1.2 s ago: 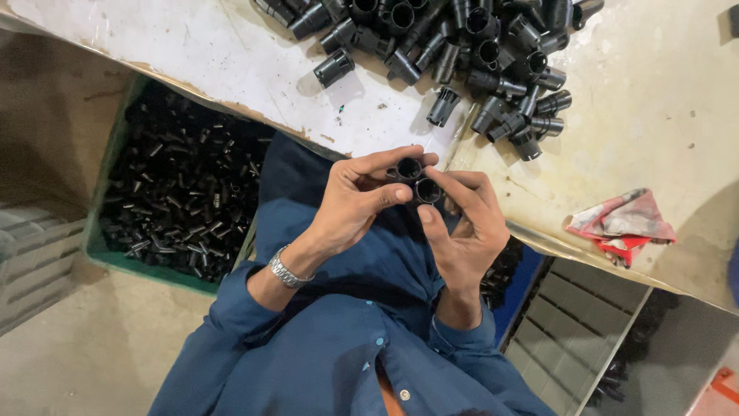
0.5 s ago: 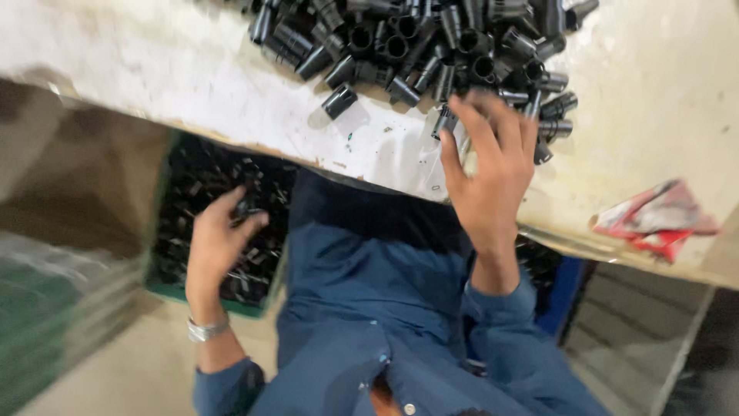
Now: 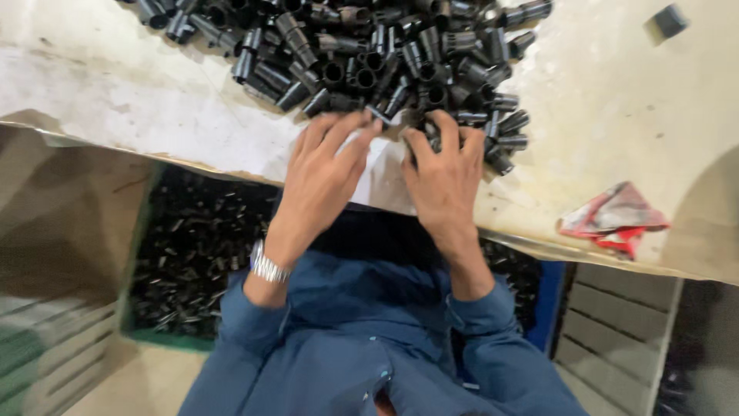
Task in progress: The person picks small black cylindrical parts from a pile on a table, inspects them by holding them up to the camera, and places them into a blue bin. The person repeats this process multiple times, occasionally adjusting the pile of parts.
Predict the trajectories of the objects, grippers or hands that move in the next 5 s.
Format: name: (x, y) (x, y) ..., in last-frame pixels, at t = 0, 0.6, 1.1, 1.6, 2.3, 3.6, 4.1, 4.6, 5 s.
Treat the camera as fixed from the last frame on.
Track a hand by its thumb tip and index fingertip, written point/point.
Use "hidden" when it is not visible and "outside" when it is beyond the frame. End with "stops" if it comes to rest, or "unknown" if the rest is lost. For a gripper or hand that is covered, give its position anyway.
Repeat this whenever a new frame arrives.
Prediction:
black cylindrical plastic part: (379, 117) (375, 173) (394, 192) (400, 205) (392, 208) hidden hidden hidden hidden
black cylindrical plastic part: (430, 131) (424, 164) (415, 202) (412, 217) (408, 218) (439, 184) (438, 181) (438, 189) (443, 200)
black cylindrical plastic part: hidden hidden hidden hidden hidden hidden (394, 134) (414, 201) (400, 196)
left hand: (362, 154)/(371, 129) (376, 183)/(368, 159) (375, 195)/(388, 175) (382, 204)/(397, 189) (384, 220)/(394, 196) (377, 124)/(388, 92) (381, 145)/(384, 123) (413, 223)/(418, 182) (400, 215)/(412, 175)
right hand: (409, 157)/(409, 132) (418, 184)/(428, 179) (408, 218)/(441, 171) (392, 231)/(414, 181) (382, 230)/(403, 190) (423, 195)/(448, 171) (426, 200)/(448, 164) (422, 210)/(450, 173) (433, 219)/(450, 182)

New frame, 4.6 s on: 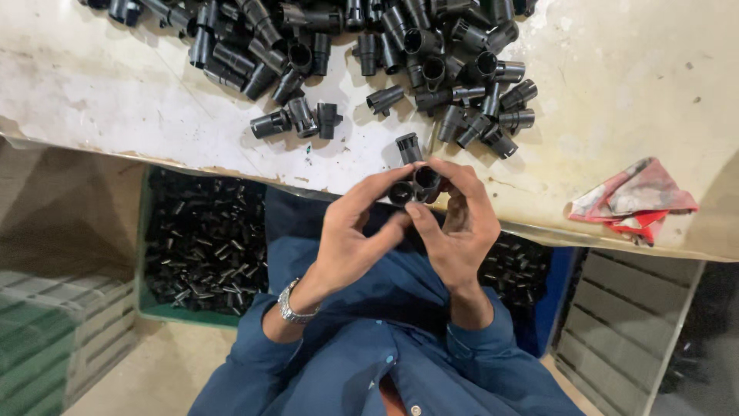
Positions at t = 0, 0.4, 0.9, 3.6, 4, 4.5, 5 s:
black cylindrical plastic part: (426, 179) (430, 193) (400, 194) hidden hidden hidden hidden
black cylindrical plastic part: (400, 193) (381, 190) (325, 220) hidden hidden hidden hidden
black cylindrical plastic part: hidden hidden hidden hidden hidden (473, 140) (501, 155)
left hand: (399, 217)/(403, 172) (381, 213)/(395, 165) (302, 214)/(357, 210) (306, 110)/(319, 96) (350, 122)/(359, 112) (399, 122)/(421, 91) (401, 176)/(389, 143)
right hand: (408, 204)/(439, 161) (419, 215)/(438, 172) (395, 215)/(410, 173) unknown

